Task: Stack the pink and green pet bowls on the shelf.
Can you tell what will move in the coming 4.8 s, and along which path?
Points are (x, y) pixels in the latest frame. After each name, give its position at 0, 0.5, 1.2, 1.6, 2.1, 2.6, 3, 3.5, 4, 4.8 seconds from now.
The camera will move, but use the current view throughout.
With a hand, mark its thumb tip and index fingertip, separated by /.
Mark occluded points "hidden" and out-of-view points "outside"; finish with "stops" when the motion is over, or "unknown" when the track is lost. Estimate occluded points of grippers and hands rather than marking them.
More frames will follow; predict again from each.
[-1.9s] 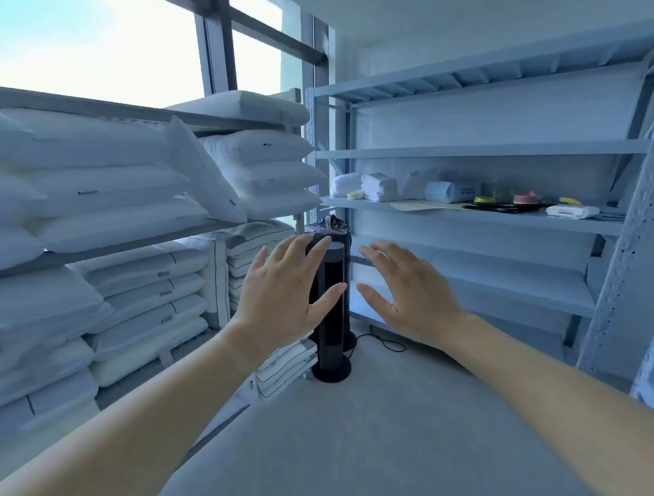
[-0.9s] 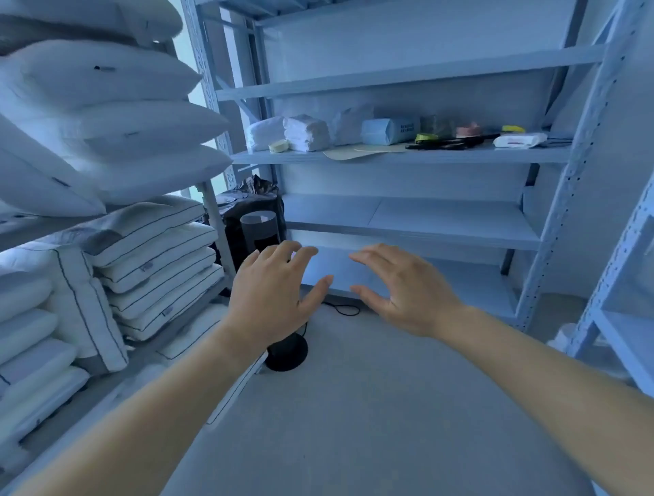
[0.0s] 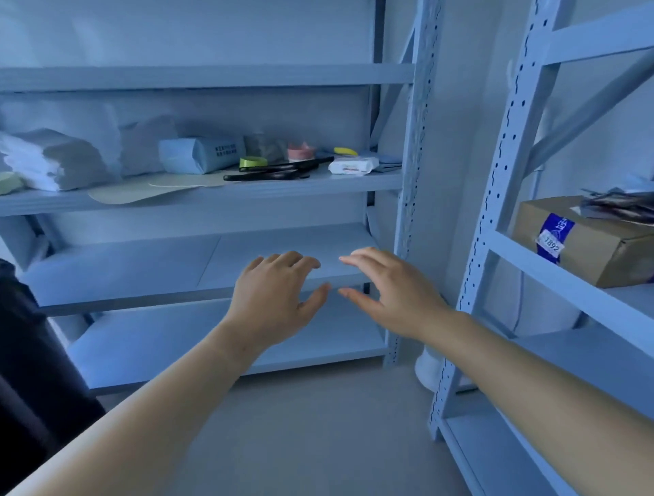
left hand: (326, 281)/(317, 264) (319, 200)/(316, 193) (342, 169)/(340, 164) (335, 159)/(331, 155) (314, 146)/(312, 144) (298, 150)/(297, 144) (298, 157)/(302, 149) (300, 158)/(303, 150) (300, 158)/(305, 150) (289, 158)/(292, 152)
right hand: (339, 287)/(340, 256) (330, 201)/(331, 188) (351, 168)/(350, 161) (343, 161)/(341, 156) (322, 147)/(319, 142) (309, 147)/(308, 142) (311, 154)/(307, 149) (314, 157)/(310, 153) (313, 158)/(311, 154) (302, 159)/(302, 154)

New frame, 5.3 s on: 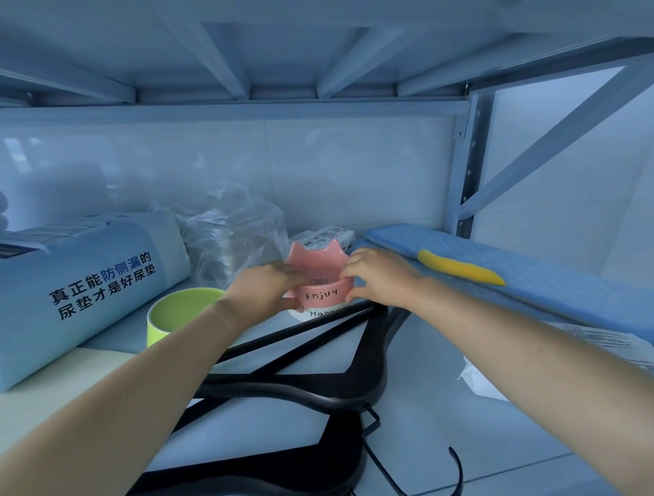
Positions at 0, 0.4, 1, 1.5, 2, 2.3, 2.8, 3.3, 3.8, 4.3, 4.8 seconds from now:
green pet bowl: (180, 312) (180, 312) (180, 312) (180, 312) (194, 322) (199, 322) (207, 310) (217, 296) (194, 294) (209, 306) (218, 315)
left hand: (303, 303)/(312, 284) (306, 304)/(313, 280) (290, 300)/(297, 265) (187, 330)/(195, 314) (174, 355)/(188, 311) (170, 358)/(190, 314) (172, 328)/(188, 296) (185, 306)/(192, 287) (167, 282)/(153, 271) (163, 291)/(173, 283) (179, 324)/(183, 297)
right hand: (342, 300)/(342, 283) (345, 296)/(343, 278) (328, 293)/(319, 269) (226, 333)/(222, 304) (206, 343)/(199, 313) (213, 340)/(203, 313) (220, 318)/(222, 299) (229, 291)/(226, 256) (224, 304)/(222, 266) (212, 323)/(215, 320) (223, 311)/(222, 310)

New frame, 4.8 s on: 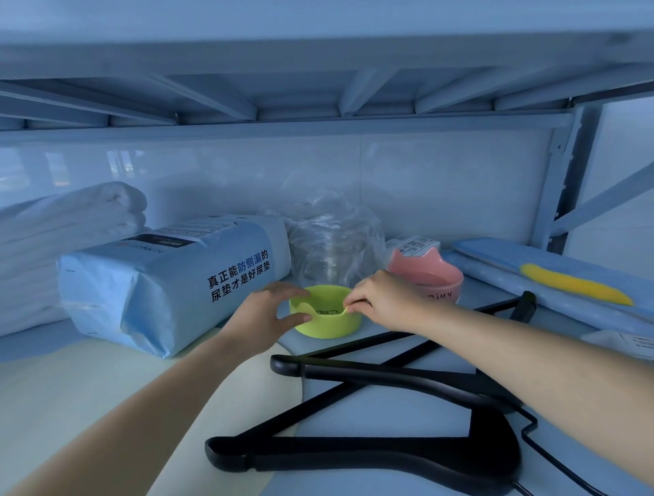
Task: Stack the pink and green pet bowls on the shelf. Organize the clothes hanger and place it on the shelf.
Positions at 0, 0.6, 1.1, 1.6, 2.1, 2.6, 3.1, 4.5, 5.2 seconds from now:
green pet bowl: (326, 312) (340, 316) (328, 314) stops
black clothes hanger: (450, 387) (450, 387) (435, 376) (430, 380) (410, 402) (407, 413) (401, 398) (391, 390) (344, 381)
black clothes hanger: (439, 457) (439, 457) (439, 457) (439, 457) (439, 457) (433, 452) (402, 436) (383, 405) (303, 392)
left hand: (310, 315)/(309, 291) (345, 330)/(354, 312) (407, 386)/(415, 360) (413, 394)/(419, 381) (391, 446)/(405, 410) (397, 461)/(394, 428) (361, 418)/(371, 395) (361, 419)/(376, 379) (528, 415)/(555, 375)
right hand: (346, 307)/(342, 306) (396, 325)/(392, 323) (464, 350)/(450, 350) (529, 385)/(486, 384) (507, 413)/(460, 400) (511, 438)/(484, 421) (496, 460)/(466, 424) (458, 433)/(435, 369) (644, 428)/(607, 375)

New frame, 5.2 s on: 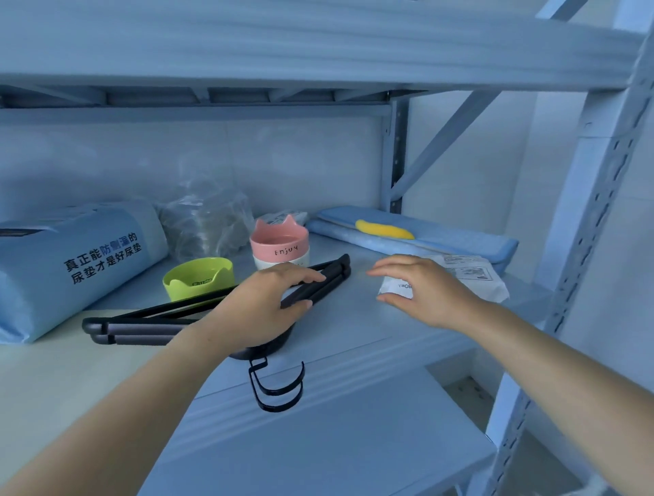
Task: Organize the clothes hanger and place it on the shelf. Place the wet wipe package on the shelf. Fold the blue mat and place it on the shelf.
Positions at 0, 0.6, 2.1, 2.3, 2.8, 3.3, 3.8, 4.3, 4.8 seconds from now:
white wet wipe package: (465, 279) (496, 276) (470, 240) (467, 246) (488, 270) (507, 273) (531, 278) stops
blue dotted mat with yellow handle: (419, 236) (419, 236) (419, 236) (419, 236) (419, 236) (419, 236) (440, 238) (441, 242) (432, 249)
left hand: (311, 300)/(326, 274) (458, 281)/(470, 261) (400, 226)/(376, 191) (404, 243)/(372, 205) (402, 268)/(397, 254) (407, 274)/(411, 262) (454, 262)/(456, 249) (442, 276)/(445, 274) (438, 277)/(446, 264)
right hand: (379, 296)/(365, 272) (496, 297)/(482, 266) (439, 287)/(434, 232) (427, 293)/(424, 243) (450, 299)/(426, 268) (437, 301)/(419, 271) (481, 286)/(475, 246) (479, 286)/(471, 252) (478, 289)/(466, 259)

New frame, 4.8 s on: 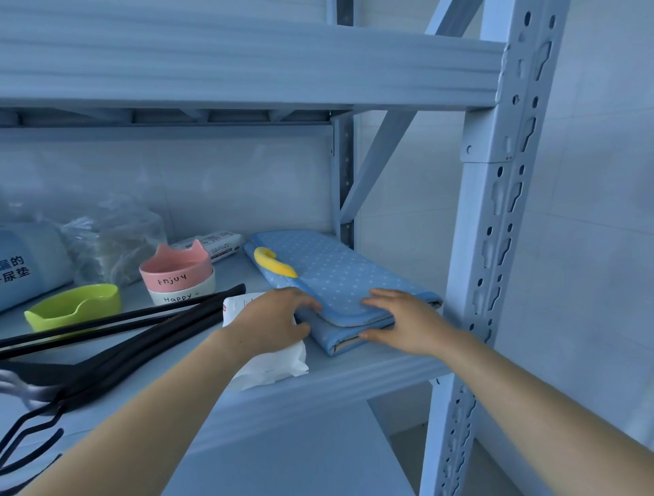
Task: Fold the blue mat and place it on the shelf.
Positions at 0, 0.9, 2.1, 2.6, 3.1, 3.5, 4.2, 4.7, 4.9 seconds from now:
blue dotted mat with yellow handle: (332, 283) (342, 287) (329, 296) (326, 313) (345, 309) (354, 314) (294, 260) stops
left hand: (307, 319)/(324, 304) (336, 338)/(332, 311) (303, 361)/(308, 331) (313, 344)/(326, 331) (330, 333)/(342, 318) (338, 326)/(340, 303) (243, 276)/(246, 264) (172, 263)/(175, 260) (169, 268)/(176, 260)
right hand: (358, 335)/(358, 297) (361, 336)/(363, 306) (335, 358)/(346, 326) (364, 339)/(371, 331) (358, 346)/(358, 316) (350, 327)/(352, 295) (270, 280)/(264, 262) (202, 260)/(198, 247) (198, 257)/(193, 245)

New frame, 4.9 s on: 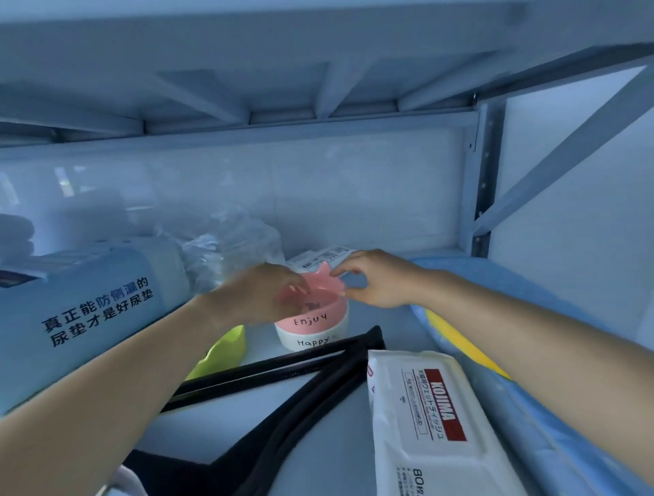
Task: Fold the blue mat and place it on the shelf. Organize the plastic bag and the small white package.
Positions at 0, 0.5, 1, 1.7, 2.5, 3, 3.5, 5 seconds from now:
small white wipe package: (324, 260) (322, 263) (317, 265) (330, 269) (354, 257) (366, 259) (361, 263) (339, 268)
clear plastic bag with contents: (231, 248) (231, 248) (231, 248) (231, 248) (231, 248) (231, 248) (231, 248) (236, 263)
left hand: (306, 304)/(310, 292) (285, 266)/(292, 259) (291, 247)/(298, 242) (308, 250)/(312, 245) (344, 258)/(345, 220) (358, 218)/(356, 201) (349, 235)/(355, 220) (259, 260)/(261, 233)
right hand: (339, 290)/(328, 272) (347, 269)/(338, 258) (353, 266)/(326, 253) (342, 281)/(332, 260) (365, 228)/(363, 236) (380, 226)/(381, 203) (375, 256)/(369, 237) (347, 281)/(335, 258)

